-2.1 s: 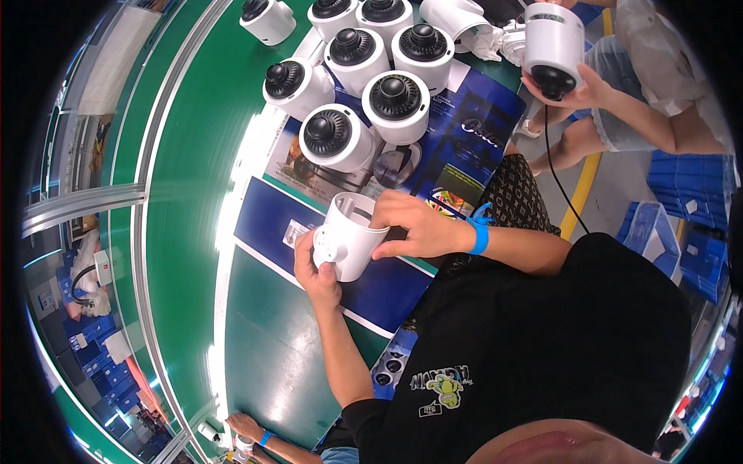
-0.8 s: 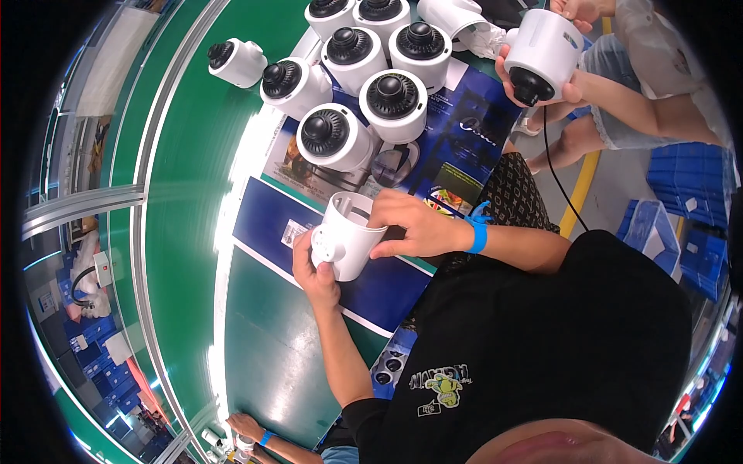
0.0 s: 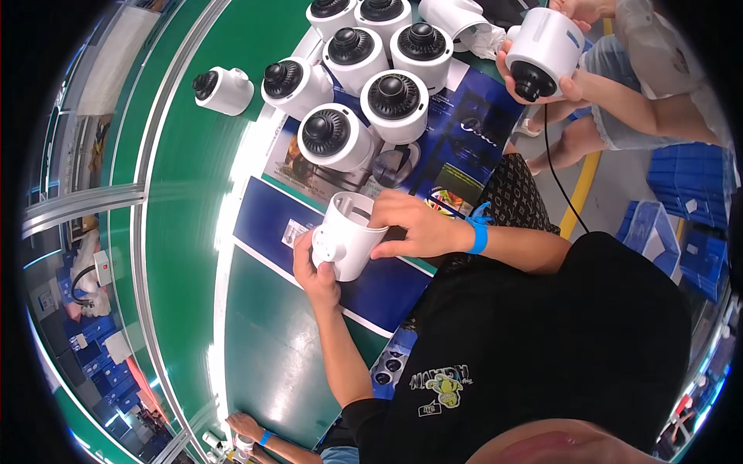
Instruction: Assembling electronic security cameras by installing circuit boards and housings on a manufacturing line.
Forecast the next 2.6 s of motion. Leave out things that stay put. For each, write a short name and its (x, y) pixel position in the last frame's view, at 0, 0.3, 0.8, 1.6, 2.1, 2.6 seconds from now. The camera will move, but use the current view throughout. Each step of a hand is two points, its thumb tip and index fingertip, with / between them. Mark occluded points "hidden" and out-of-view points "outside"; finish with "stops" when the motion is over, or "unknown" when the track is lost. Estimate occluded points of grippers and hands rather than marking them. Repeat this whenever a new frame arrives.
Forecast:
white camera with black dome: (224, 90) (224, 90) (224, 90) (224, 90) (224, 90) (190, 192)

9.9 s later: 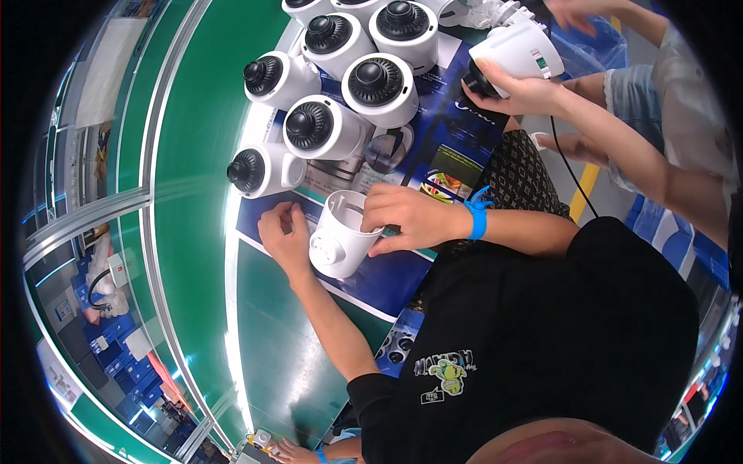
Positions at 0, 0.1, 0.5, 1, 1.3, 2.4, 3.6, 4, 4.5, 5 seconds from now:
empty white cylindrical housing: (343, 235) (343, 235) (344, 234) (344, 237) (344, 235) (347, 239) (328, 237) stops
wired circuit board assembly: hidden hidden hidden (261, 6) (261, 6) (261, 6) (261, 6) (221, 95) (225, 108) (162, 134)

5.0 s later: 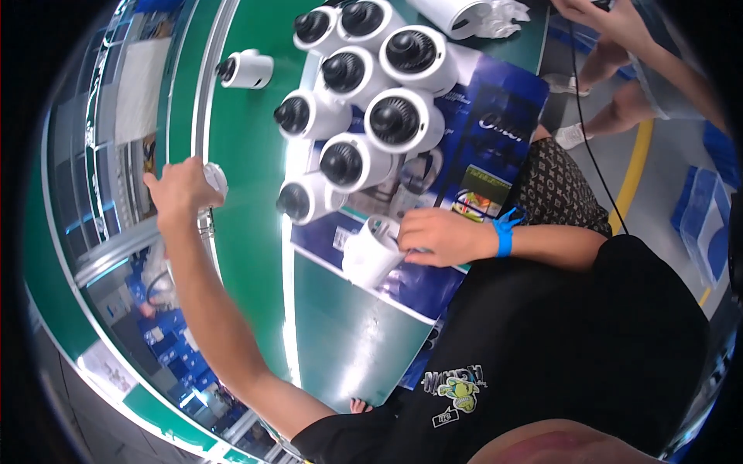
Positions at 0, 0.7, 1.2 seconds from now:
empty white cylindrical housing: (371, 253) (368, 274) (376, 293)
wired circuit board assembly: (212, 186) (398, 223) (406, 199)
left hand: (214, 213)/(202, 187) (428, 222)/(418, 207) (463, 227)/(465, 190)
right hand: (410, 261)/(409, 250) (415, 298)/(397, 289) (418, 296)/(398, 287)

